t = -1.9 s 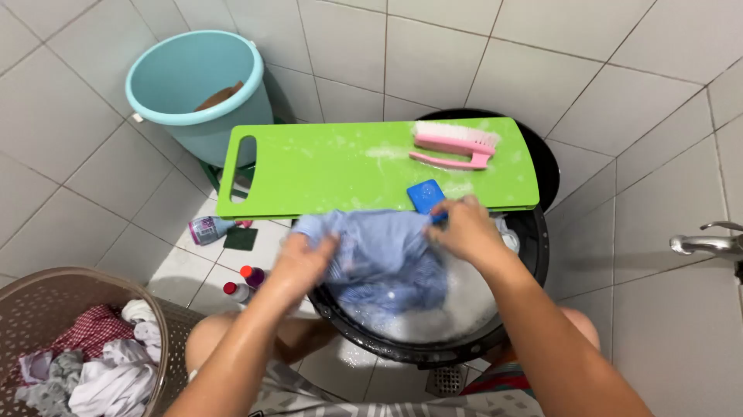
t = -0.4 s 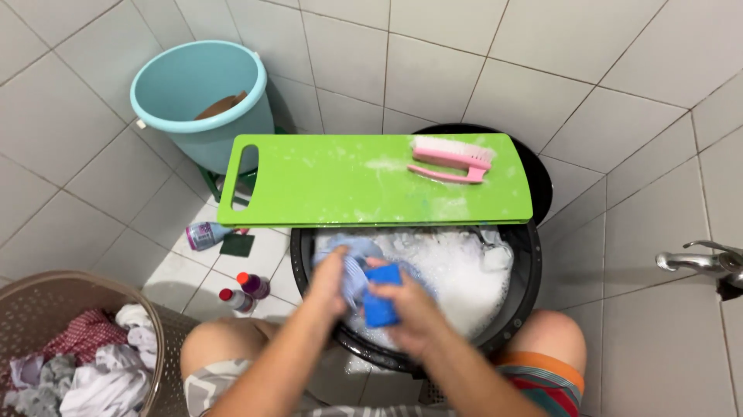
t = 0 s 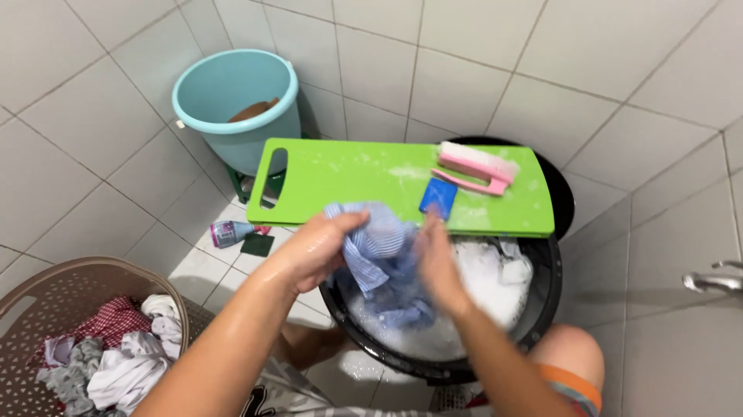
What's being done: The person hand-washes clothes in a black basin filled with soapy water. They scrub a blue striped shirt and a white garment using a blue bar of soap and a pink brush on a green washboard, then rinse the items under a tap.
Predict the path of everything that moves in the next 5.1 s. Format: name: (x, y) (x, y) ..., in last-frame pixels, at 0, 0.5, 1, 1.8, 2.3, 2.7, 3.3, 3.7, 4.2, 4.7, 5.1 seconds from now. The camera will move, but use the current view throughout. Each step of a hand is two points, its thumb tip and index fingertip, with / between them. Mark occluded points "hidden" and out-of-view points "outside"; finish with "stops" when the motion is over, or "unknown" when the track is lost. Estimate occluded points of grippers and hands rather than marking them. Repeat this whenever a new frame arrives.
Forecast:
blue striped garment: (381, 261) (406, 273) (413, 265) (423, 271) (397, 242) (410, 286) (446, 254) (419, 239) (281, 233) (117, 320) (117, 320)
pale blue patterned cloth: hidden hidden hidden hidden hidden hidden hidden hidden hidden (369, 295) (442, 271)
left hand: (361, 213)/(376, 211) (402, 237)/(411, 243) (410, 229)/(427, 236) (417, 230)/(420, 232) (387, 187)/(373, 202) (400, 327)/(380, 263) (430, 286)/(410, 247) (422, 233)/(415, 213) (270, 241)/(260, 227) (260, 302)/(248, 273) (429, 296)/(420, 290)
right hand: (433, 230)/(431, 211) (410, 221)/(430, 214) (398, 228)/(408, 233) (430, 218)/(451, 202) (425, 301)/(429, 281) (434, 294)/(422, 271) (490, 225)/(471, 210) (463, 228)/(442, 216) (394, 262)/(395, 257) (394, 306)/(404, 306) (477, 289)/(473, 273)

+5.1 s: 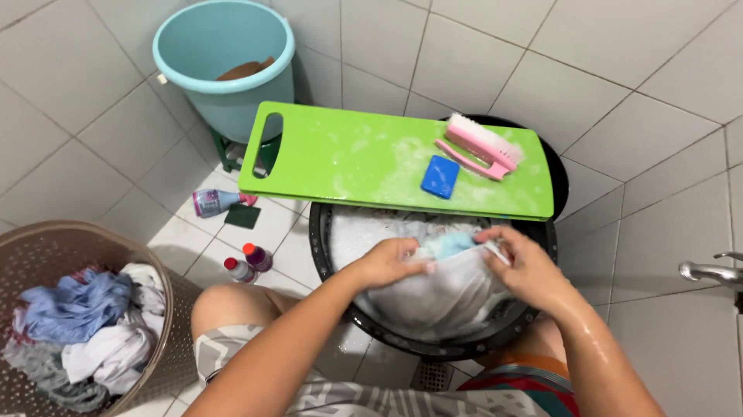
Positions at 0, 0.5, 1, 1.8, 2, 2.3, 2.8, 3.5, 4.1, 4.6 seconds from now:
blue bar of soap: (440, 176) (440, 176) (440, 176) (440, 176) (440, 176) (441, 166) hidden hidden hidden (399, 247)
pale blue patterned cloth: (445, 247) (417, 293) (462, 225) (392, 286) (409, 286) (402, 273) (417, 208) (382, 259) (397, 236) (391, 244)
plain white garment: (435, 292) (436, 301) (436, 309) stops
left hand: (433, 271)/(423, 264) (407, 288)/(401, 266) (451, 197)/(449, 197) (379, 297)/(374, 298) (401, 293)/(392, 290) (393, 226)/(402, 248) (456, 239)/(449, 218) (399, 254)/(409, 264) (411, 228)/(409, 216) (383, 235)/(392, 240)
right hand: (484, 264)/(479, 248) (427, 305)/(432, 290) (480, 224)/(479, 191) (417, 299)/(416, 277) (426, 259)/(428, 258) (416, 183)/(431, 162) (426, 239)/(418, 226) (421, 236)/(406, 233) (422, 229)/(401, 226) (395, 239)/(399, 224)

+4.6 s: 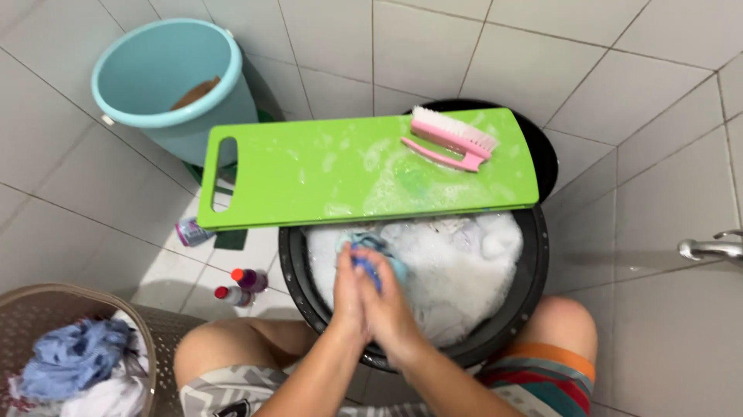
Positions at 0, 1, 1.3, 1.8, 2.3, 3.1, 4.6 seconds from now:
blue bar of soap: (367, 270) (424, 175) stops
pale blue patterned cloth: (371, 255) (356, 246) (373, 260) (394, 243) (379, 248) (395, 287) (419, 278)
left hand: (358, 250)/(372, 250) (342, 222)/(363, 223) (357, 241)/(366, 231) (380, 224)/(385, 210) (354, 223)/(360, 220) (377, 330)/(364, 277) (431, 290)/(425, 252)
right hand: (367, 257)/(372, 237) (340, 250)/(351, 234) (392, 239)/(397, 206) (398, 199)/(416, 172) (365, 250)/(373, 231) (408, 297)/(400, 272) (394, 248)/(380, 250)

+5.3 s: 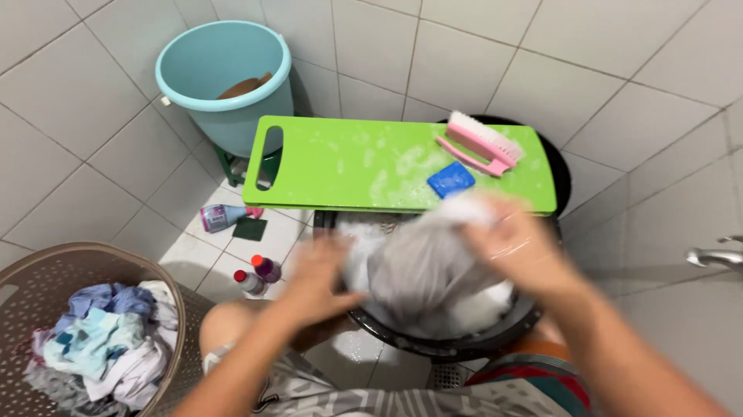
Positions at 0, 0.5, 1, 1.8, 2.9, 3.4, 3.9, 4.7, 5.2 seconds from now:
blue bar of soap: (450, 181) (450, 181) (450, 181) (450, 181) (450, 181) (450, 181) (445, 184) (439, 189) (446, 248)
plain white garment: (432, 261) (505, 238) (446, 251) (420, 283) (436, 312) (436, 312) hidden hidden hidden
white cloth with colorful prints: hidden hidden hidden hidden hidden (442, 274) (471, 188) (402, 275) (391, 256)
left hand: (363, 298)/(352, 243) (393, 206)/(390, 196) (372, 255)/(376, 244) (360, 268)/(351, 266) (429, 269)/(429, 257) (437, 305)/(434, 258) (430, 159)/(428, 163) (389, 296)/(389, 293) (393, 222)/(397, 239)
right hand: (463, 230)/(453, 222) (605, 192)/(603, 191) (414, 315)/(416, 303) (463, 268)/(457, 260) (443, 277)/(448, 278) (455, 269)/(456, 269) (511, 167)/(508, 152) (425, 206)/(430, 180) (445, 262)/(442, 234)

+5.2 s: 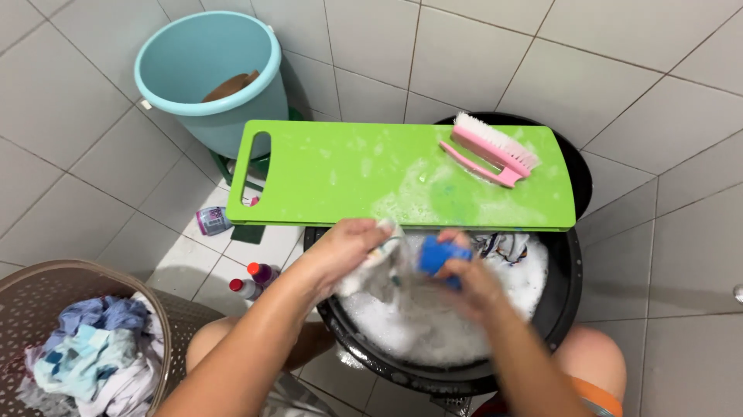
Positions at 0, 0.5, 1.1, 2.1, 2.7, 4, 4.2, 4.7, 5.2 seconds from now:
blue bar of soap: (443, 258) hidden hidden (509, 225) (496, 97) (436, 194) (493, 157) (491, 215) (554, 175)
green washboard: (402, 175) (402, 175) (402, 175) (402, 175) (402, 175) (402, 175) (402, 175) (402, 175) (386, 181)
white cloth with colorful prints: (383, 269) (401, 262) (432, 289) (399, 207) (399, 120) (347, 146) (347, 141) (388, 170) (396, 184)
left hand: (385, 232)/(389, 250) (412, 261)/(415, 250) (468, 308)/(450, 277) (383, 116)/(399, 109) outside (301, 35)/(299, 6) (237, 25)/(229, 10) (260, 207)/(273, 200) (307, 206)/(264, 182)
right hand: (443, 273)/(440, 242) (431, 251)/(413, 243) (436, 257)/(417, 246) (505, 199)/(490, 190) (449, 98)/(452, 95) (411, 199)/(420, 183) (463, 164)/(468, 161) (484, 232)/(477, 215) (528, 187)/(540, 154)

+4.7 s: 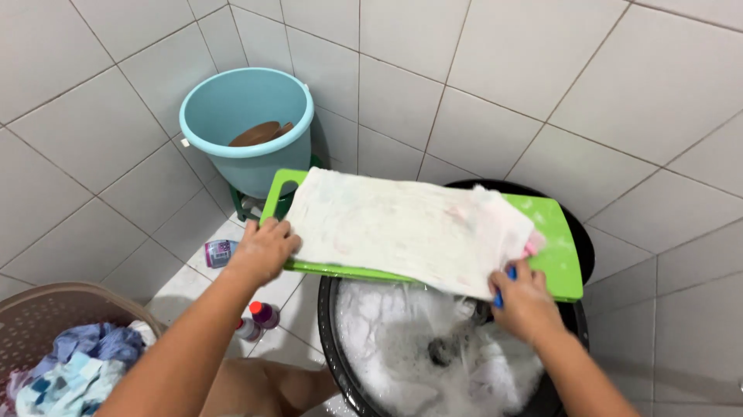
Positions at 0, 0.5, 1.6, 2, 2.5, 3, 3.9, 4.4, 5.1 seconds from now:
blue bar of soap: (504, 286) (566, 254) (600, 340) (391, 248) (412, 253) (385, 284) (386, 238) (354, 252) (538, 283)
pink scrub brush: (533, 242) (533, 242) (525, 352) (433, 311) stops
green washboard: (418, 235) (407, 242) (428, 266) stops
white cloth with colorful prints: (409, 232) (414, 246) (422, 256) (438, 263) (400, 282) (428, 286) (415, 255) stops
white bottle with red cap: (246, 329) (246, 329) (246, 329) (246, 329) (246, 329) (246, 329) (259, 314) (234, 293) (355, 306)
left hand: (281, 253)/(294, 247) (327, 257)/(289, 230) (382, 290)/(372, 253) (364, 287)/(349, 244) (376, 262)/(375, 228) (352, 258)/(351, 231) (264, 322)/(255, 313) (233, 285)/(224, 285) (335, 261)/(326, 265)
right hand: (497, 303)/(491, 285) (540, 263)/(553, 232) (575, 364)/(555, 316) (372, 262)/(385, 243) (403, 276)/(398, 250) (389, 291)/(389, 261) (358, 239)/(367, 225) (339, 265)/(344, 237) (440, 305)/(453, 244)

